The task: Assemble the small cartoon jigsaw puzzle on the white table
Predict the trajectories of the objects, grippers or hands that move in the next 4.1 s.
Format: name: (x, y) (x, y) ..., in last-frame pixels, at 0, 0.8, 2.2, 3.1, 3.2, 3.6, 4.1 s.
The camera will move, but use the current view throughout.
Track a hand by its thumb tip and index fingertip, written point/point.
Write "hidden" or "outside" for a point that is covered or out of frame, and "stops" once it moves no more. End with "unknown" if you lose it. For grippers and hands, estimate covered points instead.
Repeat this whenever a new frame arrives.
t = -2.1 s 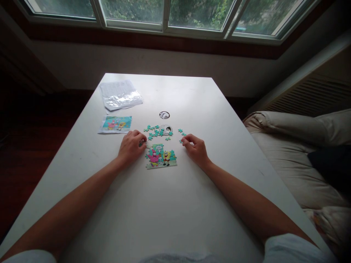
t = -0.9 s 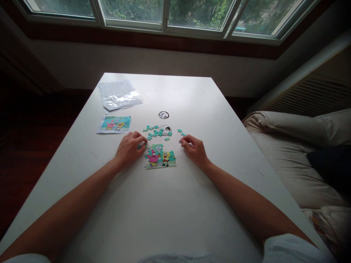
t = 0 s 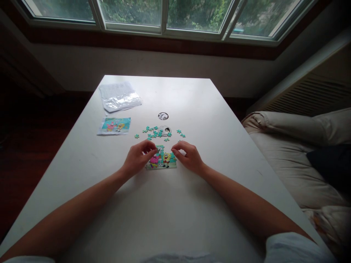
pale green puzzle piece: (173, 150) (177, 156) (171, 161) (175, 164) stops
left hand: (156, 150)/(155, 150) (164, 171)/(171, 167) (162, 168)/(169, 163) (167, 182)/(176, 170) (168, 183)/(176, 170) (169, 185)/(176, 166) (169, 185)/(176, 166)
right hand: (173, 150)/(173, 152) (176, 155)/(179, 158) (173, 159)/(178, 161) (182, 143)/(180, 143) (182, 142)/(180, 141) (180, 132)/(180, 132) (178, 134)/(175, 133)

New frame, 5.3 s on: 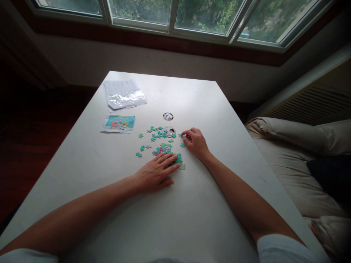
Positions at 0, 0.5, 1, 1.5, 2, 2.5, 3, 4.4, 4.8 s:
left hand: (173, 183)/(180, 166) (154, 148)/(155, 139) (151, 145)/(153, 135) (151, 145)/(154, 138) (147, 143)/(151, 139) (151, 144)/(152, 143) (150, 144)/(154, 145) stops

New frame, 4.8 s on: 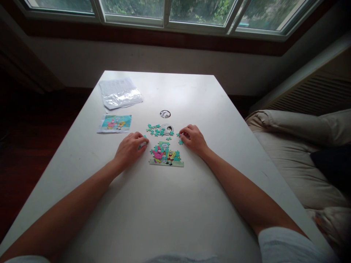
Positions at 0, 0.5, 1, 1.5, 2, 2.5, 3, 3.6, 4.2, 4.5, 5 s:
partly assembled cartoon puzzle: (166, 155) (166, 155) (166, 155) (166, 155) (166, 155) (166, 155) (168, 154) (168, 155) (167, 157) (167, 157) (163, 161)
pale green puzzle piece: (143, 145) (141, 144) (142, 144) (149, 155) (148, 155) (150, 158) (152, 160) hidden hidden hidden hidden
left hand: (145, 145)/(149, 143) (145, 145)/(147, 142) (144, 148)/(145, 144) (148, 157)/(148, 159) (147, 157)/(148, 158) (149, 158)/(148, 159) (150, 158)/(149, 160) (154, 181)/(158, 167) (155, 190)/(160, 174) (153, 191)/(159, 175) (149, 184)/(155, 178)

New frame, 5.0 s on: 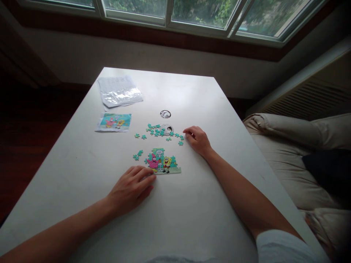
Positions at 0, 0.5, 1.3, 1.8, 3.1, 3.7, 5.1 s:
left hand: (150, 186)/(156, 179) (151, 189)/(157, 186) (152, 189)/(159, 187) (151, 188)/(157, 187) (151, 189)/(158, 187) (148, 178)/(150, 178) (150, 187)/(155, 186)
right hand: (188, 134)/(184, 134) (181, 136)/(177, 132) (174, 142)/(170, 134) (165, 136)/(161, 133) (165, 146)/(162, 138) (164, 145)/(161, 137) (167, 144)/(163, 140)

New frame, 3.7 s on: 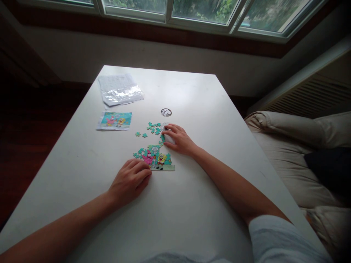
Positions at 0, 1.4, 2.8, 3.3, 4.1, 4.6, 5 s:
left hand: (149, 176)/(151, 176) (151, 185)/(156, 184) (151, 188)/(157, 186) (154, 194)/(159, 193) (155, 200)/(160, 198) (155, 200)/(160, 198) (149, 182)/(153, 176)
right hand: (165, 143)/(162, 135) (168, 142)/(163, 138) (167, 143)/(164, 141) (167, 141)/(164, 140) (165, 145)/(164, 143) (166, 146)/(165, 146) (163, 144)/(160, 138)

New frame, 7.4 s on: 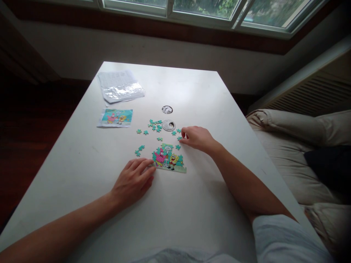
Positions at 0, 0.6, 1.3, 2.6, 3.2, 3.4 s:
left hand: (151, 175)/(155, 171) (150, 176)/(157, 168) (152, 177)/(158, 168) (155, 188)/(162, 184) stops
right hand: (182, 141)/(185, 139) (182, 140)/(181, 139) (179, 138)/(180, 135) (173, 141)/(170, 139) (172, 139)/(172, 137) (172, 139)/(173, 136)

